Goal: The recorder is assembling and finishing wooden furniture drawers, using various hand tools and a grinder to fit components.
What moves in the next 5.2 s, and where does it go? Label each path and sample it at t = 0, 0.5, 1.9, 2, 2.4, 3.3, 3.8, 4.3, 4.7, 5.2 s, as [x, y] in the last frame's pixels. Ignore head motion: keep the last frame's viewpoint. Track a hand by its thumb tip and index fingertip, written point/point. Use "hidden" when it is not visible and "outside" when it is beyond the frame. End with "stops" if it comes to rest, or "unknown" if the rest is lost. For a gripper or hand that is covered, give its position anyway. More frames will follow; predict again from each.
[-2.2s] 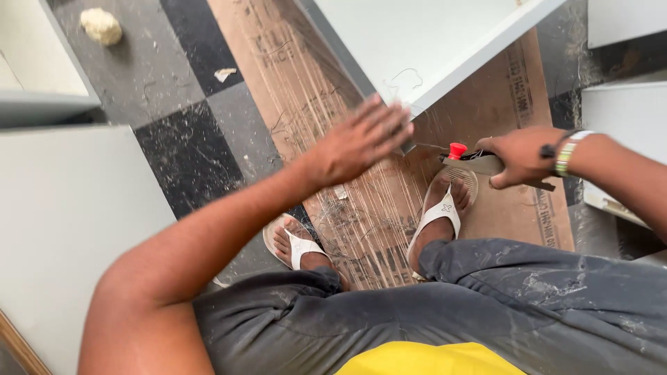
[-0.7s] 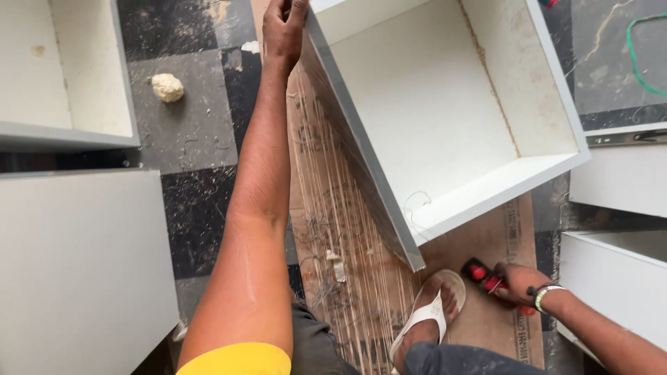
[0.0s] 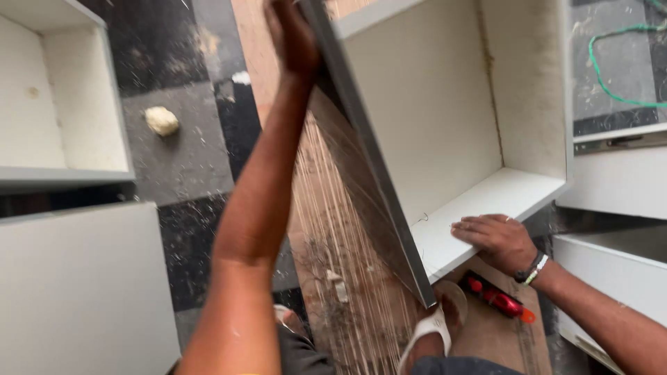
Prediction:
white drawer with dark grey front: [438, 135] [486, 71] [626, 168] [641, 160] outside [588, 179] [605, 137] [576, 172] [582, 156] [643, 168]
red and black hand plane: [498, 298] [498, 298] [511, 296] [515, 302] [533, 329] outside [444, 189] outside [477, 317] [397, 140]
left hand: outside/[297, 11] [438, 43]/[416, 45] [461, 366]/[491, 291] [470, 364]/[496, 288] [509, 367]/[450, 239] [341, 113]/[357, 150] [335, 102]/[372, 136] [326, 96]/[372, 138] [318, 98]/[371, 135] [325, 101]/[359, 141]
right hand: [471, 235]/[452, 226] [422, 206]/[404, 189] [496, 302]/[504, 291] [493, 301]/[503, 302] [540, 331]/[520, 325] outside [410, 268]/[414, 200] outside outside/[448, 358] [377, 236]/[391, 171]

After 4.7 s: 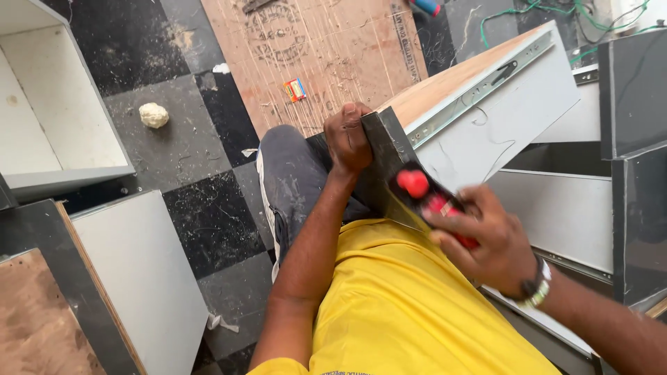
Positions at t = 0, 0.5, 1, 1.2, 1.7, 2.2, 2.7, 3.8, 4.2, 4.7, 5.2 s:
white drawer with dark grey front: [474, 120] [495, 120] [476, 124] [478, 120] [471, 107] [484, 105] [478, 119] [468, 125] [492, 117] [484, 112] [472, 138]
red and black hand plane: [436, 206] [403, 127] [454, 236] [422, 182] [423, 172] [404, 128] [463, 240] [448, 224] [398, 102] [437, 185] [493, 79]
left hand: [351, 104]/[373, 120] [352, 104]/[365, 123] [351, 101]/[368, 120] [356, 105]/[369, 117] [355, 105]/[357, 100] [350, 102]/[369, 120] [352, 101]/[371, 121] [351, 102]/[371, 121] [349, 101]/[360, 118] [354, 100]/[374, 119] [375, 111]/[380, 101]
right hand: [435, 238]/[430, 214] [404, 165]/[404, 138] [450, 269]/[449, 244] [422, 210]/[422, 185] [428, 208]/[424, 183] [405, 171]/[404, 144] [459, 269]/[456, 243] [444, 257]/[440, 231] [402, 139]/[399, 114] [437, 221]/[434, 197] [511, 114]/[488, 89]

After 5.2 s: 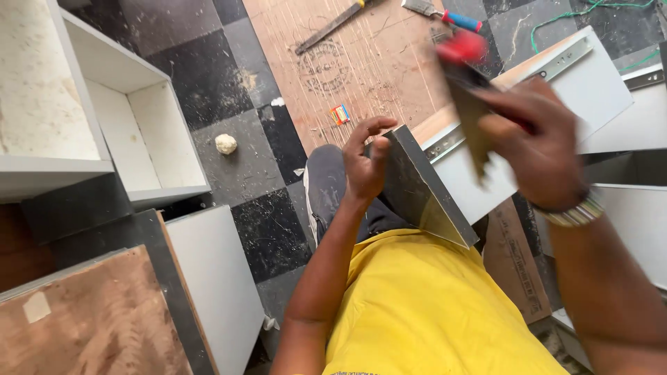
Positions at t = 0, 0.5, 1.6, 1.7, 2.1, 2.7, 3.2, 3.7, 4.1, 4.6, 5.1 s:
white drawer with dark grey front: [495, 151] [502, 130] [516, 131] [516, 131] [516, 131] [516, 131] [516, 131] [508, 144] [505, 131] [502, 144] [500, 146]
red and black hand plane: [479, 99] [605, 257] [522, 268] [521, 266] [518, 253] [480, 220] [556, 279] [547, 266] [494, 252] [488, 248] [480, 251]
left hand: [382, 133]/[392, 124] [397, 123]/[393, 126] [524, 320]/[518, 271] [524, 312]/[517, 262] [509, 302]/[510, 259] [482, 271]/[483, 221] [554, 335]/[543, 259] [447, 229]/[462, 221] [388, 134]/[388, 144] [381, 129]/[394, 139] [376, 124]/[386, 138]
right hand: [496, 129]/[479, 107] [642, 281]/[595, 240] [518, 279]/[526, 255] [516, 268]/[521, 250] [607, 279]/[598, 276] [529, 286]/[532, 286] [560, 312]/[529, 260] [547, 304]/[552, 250] [488, 288]/[494, 255] [480, 279]/[488, 252] [477, 281]/[482, 254]

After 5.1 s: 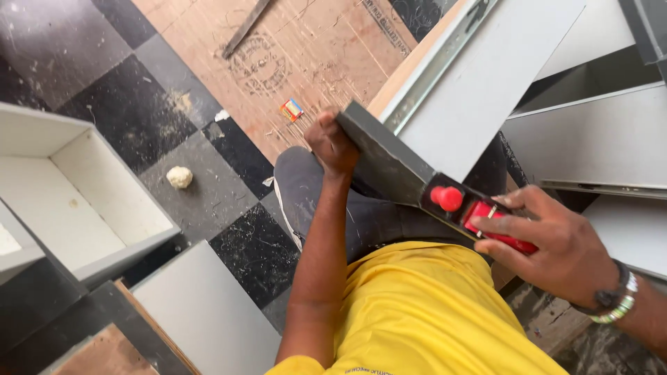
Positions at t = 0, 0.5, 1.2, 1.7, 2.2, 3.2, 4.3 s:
white drawer with dark grey front: [464, 94] [474, 70] [460, 55] [468, 69] [462, 77] [469, 71] [492, 34]
red and black hand plane: [477, 217] [388, 133] [381, 125] [333, 68] [593, 173] hidden hidden
left hand: [325, 112]/[342, 122] [323, 111]/[346, 117] [314, 109]/[332, 115] [328, 117]/[349, 118] [378, 120]/[347, 107] [404, 139]/[336, 100] outside
right hand: [484, 250]/[481, 220] [395, 172]/[400, 146] [392, 164]/[397, 141] [349, 107]/[350, 92] [633, 186]/[584, 163] [467, 228]/[464, 227] [535, 67]/[553, 15]

